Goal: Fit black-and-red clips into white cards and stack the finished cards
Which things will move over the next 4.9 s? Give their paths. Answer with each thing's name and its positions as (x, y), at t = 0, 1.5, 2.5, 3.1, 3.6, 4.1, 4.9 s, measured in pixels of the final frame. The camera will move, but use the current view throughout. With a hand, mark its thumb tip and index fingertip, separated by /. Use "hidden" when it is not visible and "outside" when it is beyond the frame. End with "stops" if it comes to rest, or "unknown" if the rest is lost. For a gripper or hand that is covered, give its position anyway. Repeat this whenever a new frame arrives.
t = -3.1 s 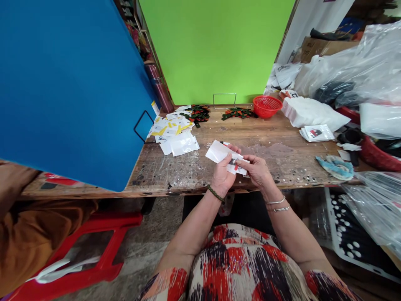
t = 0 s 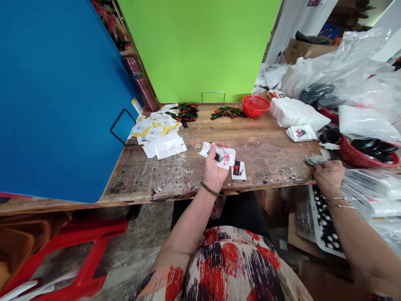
white pouch with clear front: (217, 155) (218, 157) (224, 159) (238, 164) (238, 165) (238, 164) (240, 168)
white card with black-and-red clip: (222, 157) (222, 160) (228, 163) (240, 167) (239, 168) (239, 166) (242, 171)
left hand: (214, 145)/(218, 145) (214, 149)/(222, 147) (222, 151)/(229, 151) (232, 156)/(234, 155) (234, 157)/(234, 156) (232, 156)/(232, 154) (244, 169)/(239, 163)
right hand: (316, 165)/(317, 170) (234, 163)/(235, 162) (233, 164)/(235, 166) (240, 166)/(251, 168) (246, 166)/(245, 163) (248, 161)/(247, 161) (247, 166)/(245, 163)

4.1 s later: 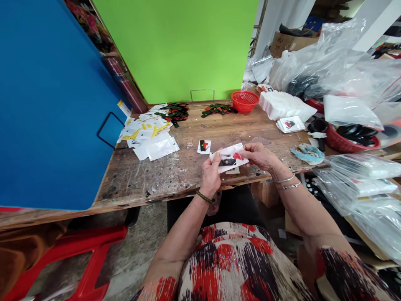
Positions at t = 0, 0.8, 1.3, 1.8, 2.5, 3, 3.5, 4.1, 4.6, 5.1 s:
white pouch with clear front: (229, 158) (231, 162) (235, 168) (237, 160) (270, 138) (289, 126) stops
white card with black-and-red clip: (231, 161) (234, 165) (235, 170) (237, 162) (271, 140) (290, 129) stops
white pouch with clear front: (162, 148) (162, 148) (162, 148) (162, 148) (162, 148) (164, 148) (174, 143) (180, 160) (183, 157) (175, 157)
left hand: (222, 151)/(223, 149) (235, 162)/(230, 157) (236, 163)/(232, 162) (237, 147)/(235, 151) (194, 134)/(194, 130) (161, 152)/(158, 147) (170, 140)/(170, 141) (174, 156)/(174, 149) (190, 162)/(191, 165) (188, 164)/(191, 165)

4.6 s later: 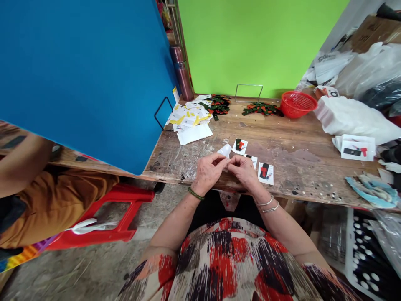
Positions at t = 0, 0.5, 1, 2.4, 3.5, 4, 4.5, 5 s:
white pouch with clear front: (224, 153) (216, 151) (231, 153) (233, 155) (217, 158) (225, 145) (227, 146) (223, 146)
left hand: (229, 160)/(228, 162) (225, 161)/(228, 162) (223, 160)/(227, 161) (223, 151)/(216, 150) (223, 147)/(227, 148) (230, 132)/(231, 140) (235, 134)/(234, 140) (228, 135)/(230, 139)
right hand: (224, 163)/(231, 168) (229, 161)/(226, 163) (229, 162)/(228, 165) (236, 151)/(237, 152) (230, 160)/(236, 152) (246, 145)/(247, 142) (241, 145)/(244, 139) (237, 142)/(240, 137)

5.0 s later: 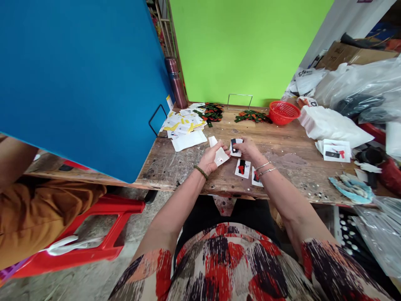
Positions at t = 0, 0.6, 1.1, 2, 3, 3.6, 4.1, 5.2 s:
white pouch with clear front: (218, 151) (215, 150) (212, 152) (200, 150) (202, 155) (200, 155) (206, 155) (238, 162)
white card with black-and-red clip: (236, 147) (233, 161) (223, 165) (211, 159) (212, 160) (209, 158) (209, 158) (238, 167)
left hand: (223, 140)/(225, 145) (210, 134)/(219, 141) (208, 137)/(219, 141) (199, 139)/(213, 140) (208, 147)/(211, 145) (204, 147)/(210, 145) (209, 147)/(215, 145) (234, 160)/(230, 157)
right hand: (231, 146)/(234, 142) (229, 161)/(235, 156) (222, 165)/(228, 159) (212, 159)/(217, 151) (211, 159)/(222, 154) (214, 158)/(218, 157) (217, 158)/(219, 159) (242, 154)/(242, 157)

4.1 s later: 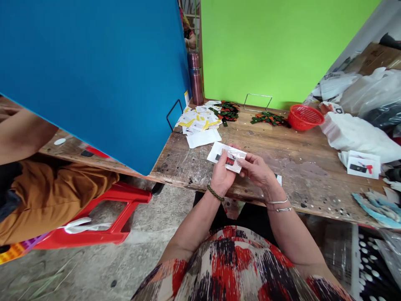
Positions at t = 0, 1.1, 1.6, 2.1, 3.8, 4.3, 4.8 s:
white pouch with clear front: (226, 156) (257, 166) (330, 157) (363, 157) (366, 165) stops
white card with black-and-red clip: (229, 160) (255, 171) (326, 160) (361, 160) (363, 166) stops
left hand: (226, 147)/(233, 146) (254, 164)/(248, 160) (249, 157)/(244, 152) (217, 140)/(213, 138) (205, 144)/(208, 145) (208, 145)/(210, 146) (209, 138)/(211, 142)
right hand: (235, 160)/(236, 161) (262, 159)/(260, 161) (337, 155)/(336, 160) (379, 154)/(383, 157) unknown

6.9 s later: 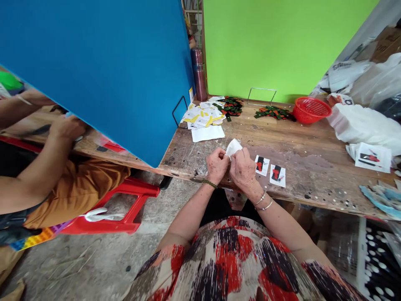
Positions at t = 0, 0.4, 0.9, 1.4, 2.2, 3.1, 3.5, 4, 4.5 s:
white pouch with clear front: (233, 149) (237, 149) (223, 160) (261, 173) (264, 174) (251, 158) (255, 161) (253, 161) (250, 159)
white card with black-and-red clip: (278, 175) (278, 175) (278, 175) (278, 175) (278, 175) (284, 184) (270, 183) (265, 174) (261, 170)
left hand: (227, 157)/(228, 158) (239, 165)/(236, 165) (227, 152)/(231, 151) (273, 164)/(272, 168) (278, 168)/(276, 170) (256, 146)/(261, 150) (261, 147)/(264, 151) (261, 150)/(265, 152) (255, 150)/(259, 150)
right hand: (234, 157)/(233, 159) (243, 151)/(240, 148) (234, 162)/(231, 156) (288, 171)/(288, 169) (286, 167)/(284, 168) (283, 180)/(284, 175) (269, 182)/(273, 176) (264, 173)/(271, 162) (264, 172)/(271, 163)

